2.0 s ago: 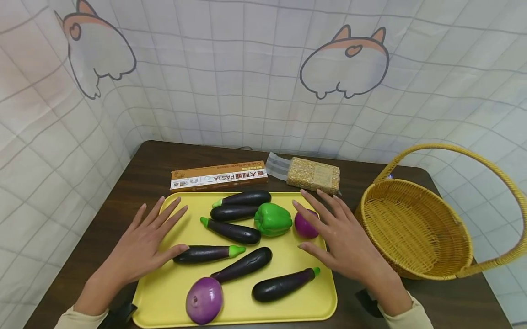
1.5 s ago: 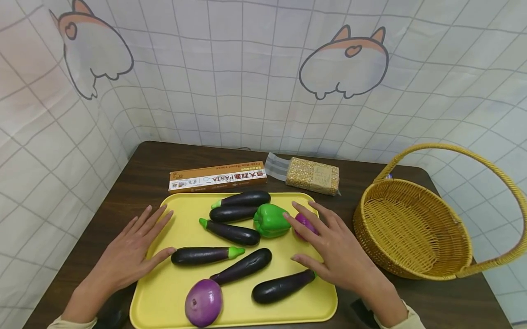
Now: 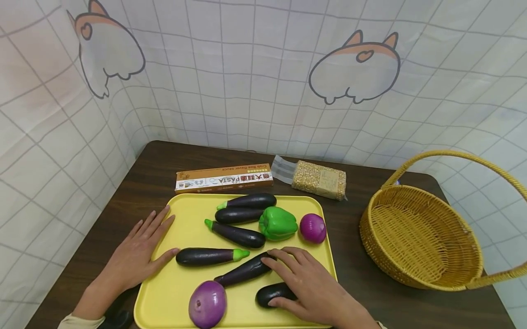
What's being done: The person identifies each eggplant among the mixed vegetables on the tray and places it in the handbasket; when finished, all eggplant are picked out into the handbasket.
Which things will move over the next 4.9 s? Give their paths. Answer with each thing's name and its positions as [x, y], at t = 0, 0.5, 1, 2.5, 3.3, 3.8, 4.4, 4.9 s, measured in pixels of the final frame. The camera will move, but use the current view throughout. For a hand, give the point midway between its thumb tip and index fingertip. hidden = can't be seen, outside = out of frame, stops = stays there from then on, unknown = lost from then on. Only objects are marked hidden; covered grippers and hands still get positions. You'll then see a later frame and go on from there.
dark purple eggplant with green stem: [284, 292] [284, 292] [284, 292] [287, 293] [291, 293] [295, 288] [303, 280] [312, 271]
right hand: [264, 274] [264, 281] [261, 288] [261, 295] [263, 295] [267, 289] [275, 278] [284, 266]

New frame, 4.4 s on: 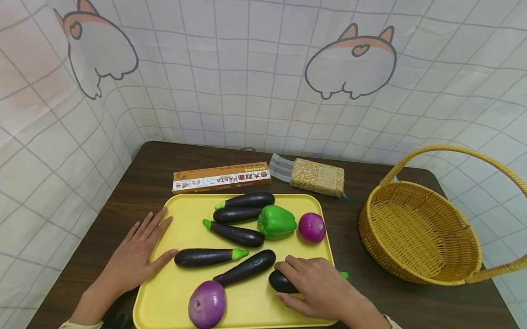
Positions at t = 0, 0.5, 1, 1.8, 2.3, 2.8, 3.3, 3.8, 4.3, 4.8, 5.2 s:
dark purple eggplant with green stem: [303, 280] [311, 270] [319, 260] [342, 240] [369, 222] [384, 214] [398, 210] [404, 214] [402, 215] [408, 214] [411, 213]
right hand: [275, 277] [283, 265] [291, 255] [316, 232] [343, 216] [360, 207] [376, 204] [381, 208] [379, 208] [385, 206] [385, 204]

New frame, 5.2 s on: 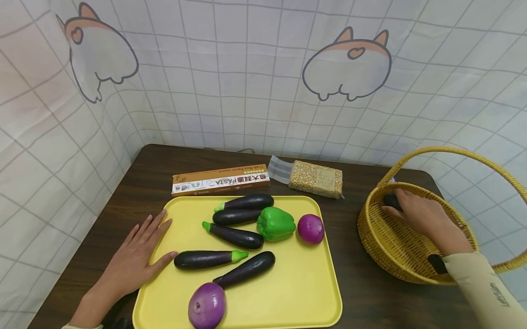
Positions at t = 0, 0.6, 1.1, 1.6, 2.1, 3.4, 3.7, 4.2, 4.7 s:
right hand: [384, 205] [387, 206] [386, 206] [388, 204] [390, 196] [351, 198] [333, 201] [313, 212] [288, 226]

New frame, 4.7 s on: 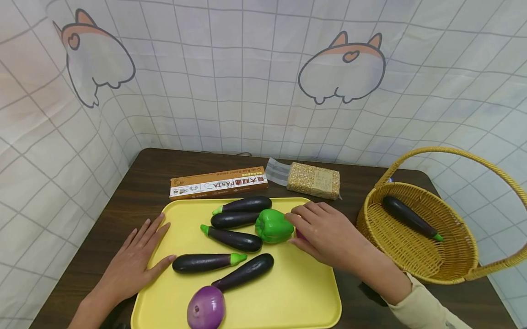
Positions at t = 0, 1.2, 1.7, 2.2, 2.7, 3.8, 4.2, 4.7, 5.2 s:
dark purple eggplant with green stem: [245, 271] [245, 271] [245, 271] [245, 279] [245, 284] [253, 281] [257, 279] [268, 270] [286, 253]
right hand: [286, 227] [236, 265] [232, 271] [235, 282] [234, 282] [247, 277] [249, 277] [259, 266] [277, 250]

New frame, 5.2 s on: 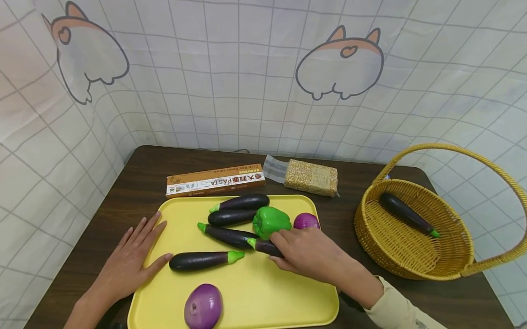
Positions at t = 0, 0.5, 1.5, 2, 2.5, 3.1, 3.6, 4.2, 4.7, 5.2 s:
dark purple eggplant with green stem: [283, 251] [304, 241] [357, 205] [377, 197] [393, 197] [406, 202] [405, 208] [400, 212] [399, 217] [397, 219]
right hand: [274, 248] [292, 236] [344, 204] [363, 198] [377, 198] [389, 199] [389, 206] [383, 210] stops

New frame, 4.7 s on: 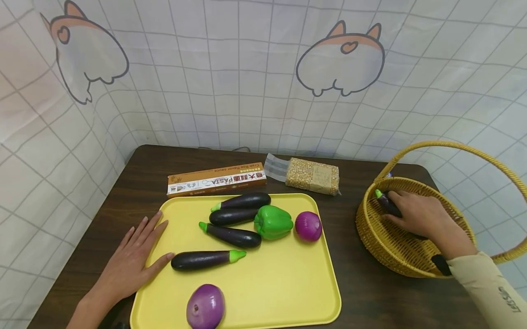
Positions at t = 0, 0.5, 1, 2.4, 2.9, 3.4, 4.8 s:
right hand: [382, 209] [385, 211] [381, 205] [303, 221] [278, 239] [246, 251] [198, 259]

